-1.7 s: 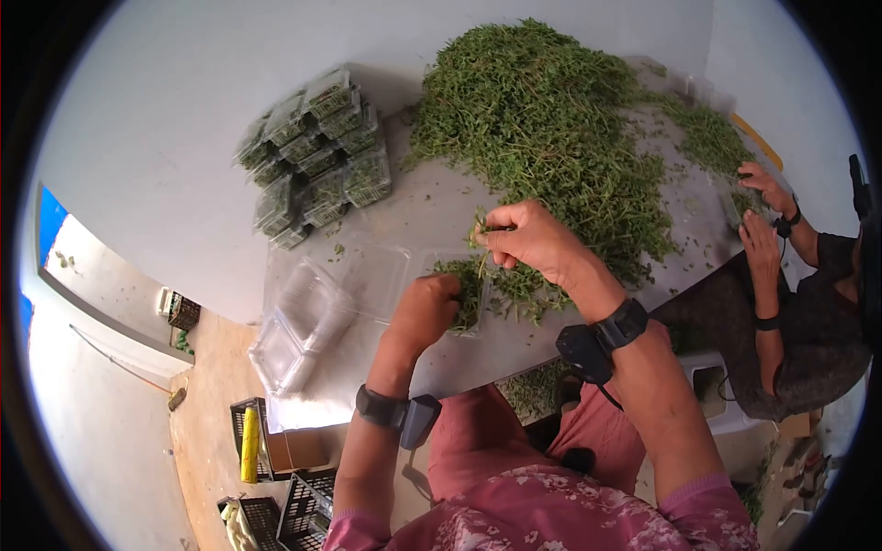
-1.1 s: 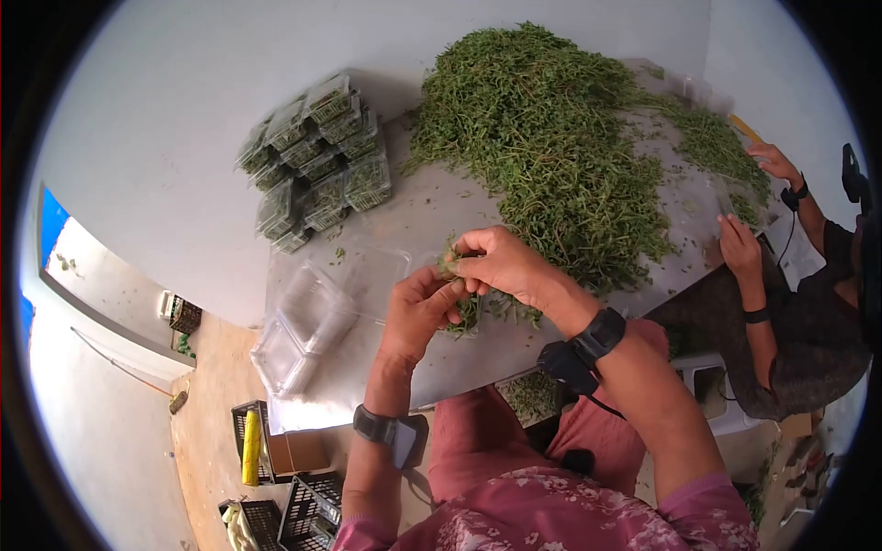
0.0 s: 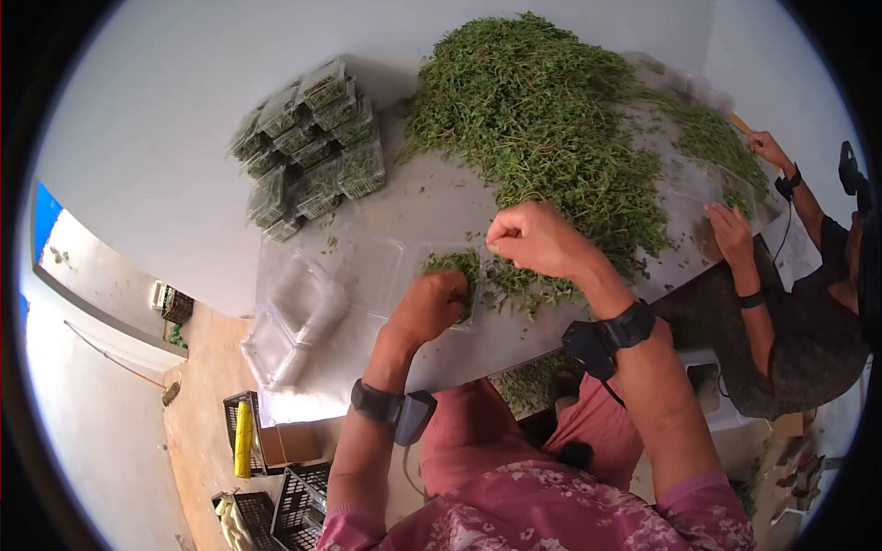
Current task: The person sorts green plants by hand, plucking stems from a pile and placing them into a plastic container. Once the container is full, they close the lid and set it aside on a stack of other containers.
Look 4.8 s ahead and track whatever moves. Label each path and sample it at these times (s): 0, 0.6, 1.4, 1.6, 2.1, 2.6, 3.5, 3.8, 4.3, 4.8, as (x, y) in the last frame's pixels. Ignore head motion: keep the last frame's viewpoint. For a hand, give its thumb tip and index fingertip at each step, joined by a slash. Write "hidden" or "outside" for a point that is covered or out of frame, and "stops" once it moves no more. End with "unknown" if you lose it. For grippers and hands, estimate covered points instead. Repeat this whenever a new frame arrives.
left hand: (460, 308)/(461, 293) (460, 306)/(456, 292) (457, 298)/(458, 290) (455, 297)/(456, 298) (457, 306)/(456, 299) (446, 293)/(445, 289) (422, 288)/(419, 284) (454, 298)/(450, 293) (461, 299)/(462, 299) (462, 302)/(462, 299)
right hand: (495, 250)/(494, 247) (466, 325)/(467, 318) (461, 286)/(471, 286) (463, 279)/(471, 282) (459, 276)/(463, 280) (465, 271)/(470, 271) (455, 279)/(462, 284) (486, 234)/(487, 235) (559, 219)/(575, 226) (570, 234)/(573, 233)

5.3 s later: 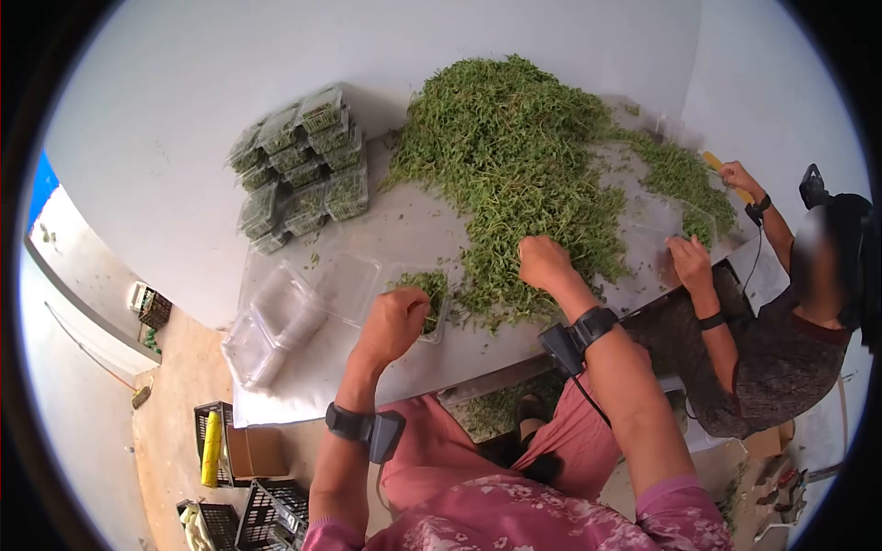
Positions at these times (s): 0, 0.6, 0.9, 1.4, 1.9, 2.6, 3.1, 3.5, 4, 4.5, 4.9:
thin green plant stem: hidden (519, 232) (479, 226) (418, 286) hidden hidden hidden hidden hidden hidden hidden
bunch of leafy green stems: hidden hidden hidden hidden hidden hidden hidden hidden (522, 247) (476, 249) (448, 252)
left hand: (424, 307)/(425, 303) (420, 304)/(421, 299) (400, 300)/(400, 297) (368, 308)/(365, 304) (414, 305)/(414, 292) (429, 313)/(435, 307) (426, 314)/(435, 303) (425, 310)/(430, 295) (444, 291)/(445, 281) (451, 251)/(486, 263) (442, 252)/(458, 251)
right hand: (532, 269)/(532, 268) (523, 223)/(524, 226) (487, 212)/(486, 214) (419, 278)/(423, 279) (450, 254)/(456, 257) (441, 287)/(440, 289) (556, 260)/(575, 268) (549, 280)/(559, 279) (529, 240)/(536, 248) (480, 242)/(483, 248) (462, 264)/(461, 267)

